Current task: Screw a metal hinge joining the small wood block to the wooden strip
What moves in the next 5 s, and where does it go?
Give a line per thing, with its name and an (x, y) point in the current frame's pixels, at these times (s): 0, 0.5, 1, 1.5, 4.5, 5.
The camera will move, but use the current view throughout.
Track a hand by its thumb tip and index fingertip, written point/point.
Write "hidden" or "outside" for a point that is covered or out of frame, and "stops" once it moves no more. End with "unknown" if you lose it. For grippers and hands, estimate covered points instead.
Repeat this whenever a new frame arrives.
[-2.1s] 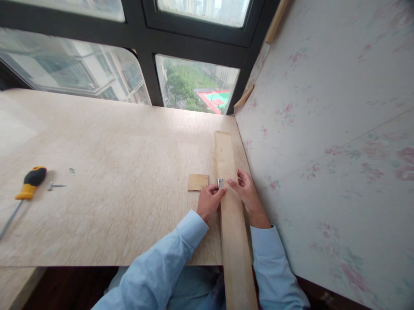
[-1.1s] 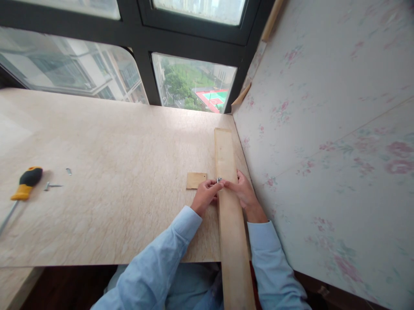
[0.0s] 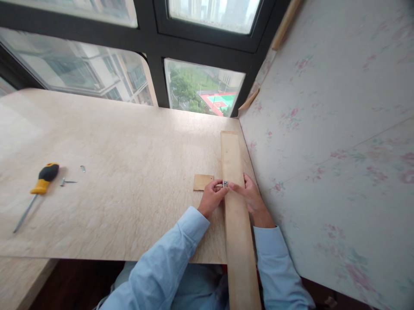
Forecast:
yellow and black screwdriver: (41, 187) (41, 187) (41, 187) (41, 187) (167, 163) (259, 182)
right hand: (231, 184)/(234, 173) (227, 185)/(232, 175) (228, 185)/(232, 176) (229, 183)/(232, 175) (163, 163)/(168, 152) (256, 184)/(260, 171)

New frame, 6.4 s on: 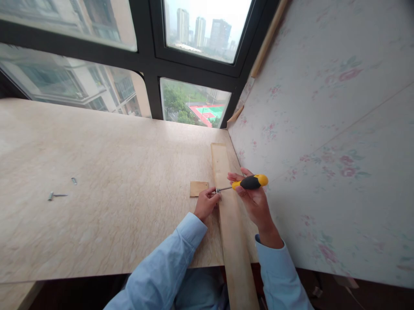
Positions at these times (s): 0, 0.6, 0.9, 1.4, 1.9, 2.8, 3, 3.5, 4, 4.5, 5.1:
yellow and black screwdriver: (239, 184) (235, 180) (235, 185) (236, 184) (235, 183) (239, 182) (238, 184) (237, 183) (237, 184) (238, 182) (250, 182)
right hand: (238, 186)/(238, 171) (226, 179)/(236, 174) (233, 185)/(247, 162) (233, 185)/(246, 162) (231, 184)/(242, 163) (239, 181)/(251, 164) (239, 185)/(248, 168) (236, 183)/(245, 172) (240, 187)/(252, 163) (231, 175)/(251, 174) (253, 179)/(265, 172)

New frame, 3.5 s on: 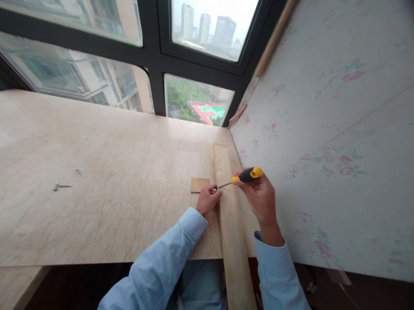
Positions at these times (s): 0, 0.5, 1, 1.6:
yellow and black screwdriver: (237, 179) (238, 180) (238, 179) (251, 178)
right hand: (237, 180)/(246, 169) (241, 182)/(253, 160) (232, 171)/(252, 171) (254, 175)/(265, 169)

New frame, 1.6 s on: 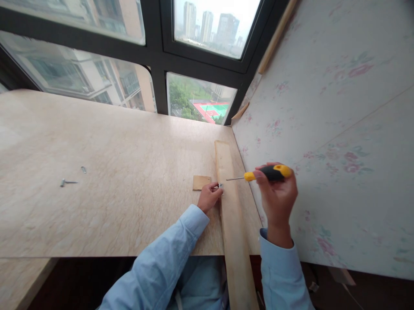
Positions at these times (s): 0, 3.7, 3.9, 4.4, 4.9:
yellow and black screwdriver: (253, 176) hidden (243, 183) stops
small silver screw: (83, 169) (217, 188) (232, 195) (224, 193) (224, 193)
right hand: (256, 173)/(268, 167) (217, 185)/(220, 185) (234, 193)/(235, 194) (226, 194)/(223, 193) (226, 194)/(223, 194)

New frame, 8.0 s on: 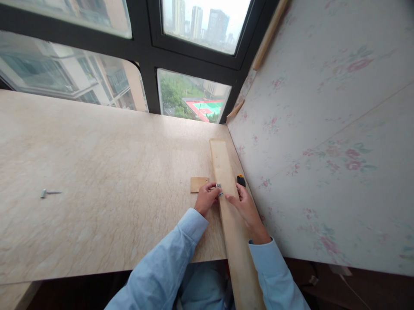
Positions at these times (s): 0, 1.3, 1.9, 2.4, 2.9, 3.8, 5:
yellow and black screwdriver: (241, 182) (277, 186) (251, 189) (247, 189) stops
right hand: (226, 194)/(231, 182) (288, 185)/(297, 173) (255, 195)/(271, 178) (251, 195)/(266, 178) (247, 192)/(260, 165) (239, 185)/(257, 163) (240, 187)/(250, 168)

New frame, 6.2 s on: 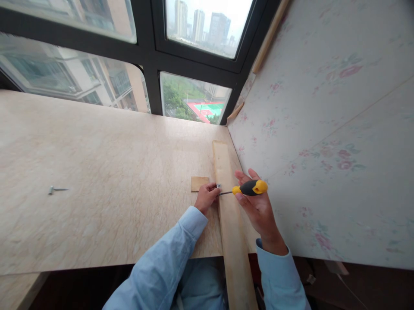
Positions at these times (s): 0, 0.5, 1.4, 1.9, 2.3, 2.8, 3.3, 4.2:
right hand: (239, 193)/(249, 170) (235, 193)/(249, 168) (230, 192)/(245, 184) (232, 194)/(241, 184) (238, 198)/(240, 177) (236, 194)/(249, 169) (232, 190)/(251, 168) (234, 191)/(254, 171)

